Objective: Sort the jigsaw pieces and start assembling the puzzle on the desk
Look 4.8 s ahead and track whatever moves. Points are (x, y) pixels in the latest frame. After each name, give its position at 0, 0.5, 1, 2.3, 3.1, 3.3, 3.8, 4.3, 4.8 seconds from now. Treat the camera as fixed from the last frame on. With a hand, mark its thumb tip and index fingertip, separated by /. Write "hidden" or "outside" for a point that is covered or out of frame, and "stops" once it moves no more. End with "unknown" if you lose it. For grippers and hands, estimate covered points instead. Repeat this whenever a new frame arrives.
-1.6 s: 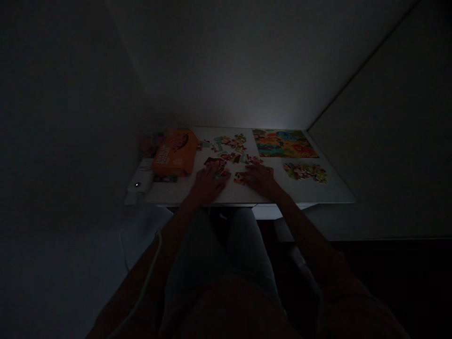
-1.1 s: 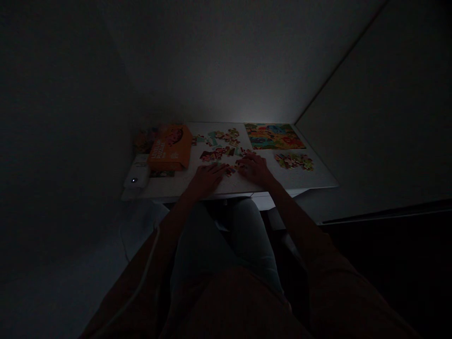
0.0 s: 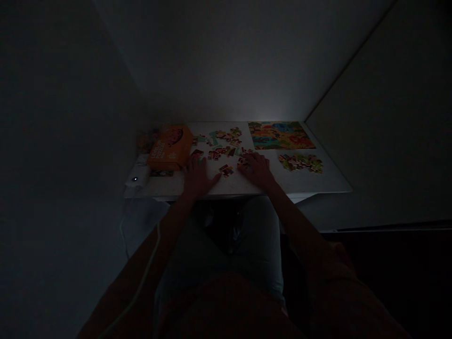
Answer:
left hand: (220, 173)/(205, 158) (222, 175)/(217, 157) (216, 163)/(206, 150) (224, 158)/(226, 152) (232, 139)/(230, 134) (230, 138)/(229, 136) (223, 149)/(226, 147) (221, 152)/(223, 145) (220, 148)/(217, 142)
right hand: (239, 167)/(242, 157) (237, 170)/(238, 159) (238, 169)/(238, 160) (237, 170)/(240, 159) (237, 169)/(239, 158) (237, 170)/(240, 157) (236, 170)/(240, 158) (232, 136)/(231, 130) (235, 142)/(235, 138)

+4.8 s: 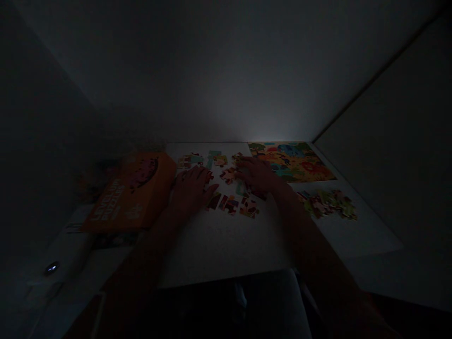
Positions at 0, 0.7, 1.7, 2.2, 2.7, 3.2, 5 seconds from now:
pink and red jigsaw piece: hidden hidden hidden (200, 181) (204, 179) (195, 227) (221, 239)
left hand: (214, 183)/(210, 173) (214, 183)/(210, 172) (215, 184)/(212, 171) (205, 180)/(198, 187) (213, 178)/(202, 185) (205, 227)/(201, 226) (193, 180)/(194, 174)
right hand: (235, 172)/(234, 165) (223, 173)/(220, 163) (237, 167)/(236, 156) (244, 156)/(244, 156) (253, 186)/(256, 180) (265, 204)/(270, 197) (216, 247)/(220, 225)

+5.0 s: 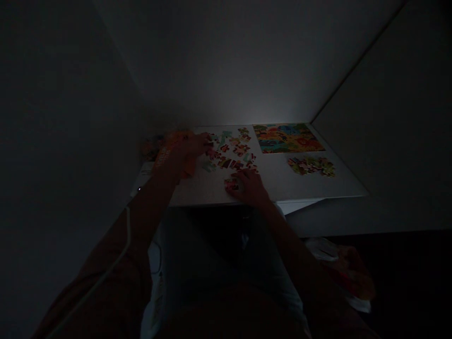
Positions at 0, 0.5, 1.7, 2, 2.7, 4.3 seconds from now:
pink and maroon jigsaw piece: hidden (215, 181) (217, 184) (224, 184) stops
left hand: (212, 146)/(212, 143) (222, 182)/(218, 178) (218, 188)/(213, 180) (218, 189)/(213, 180) (216, 185)/(213, 181) (216, 185)/(213, 182)
right hand: (228, 189)/(231, 177) (230, 188)/(231, 179) (231, 189)/(227, 181) (247, 177)/(248, 166) (251, 172)/(256, 167) unknown

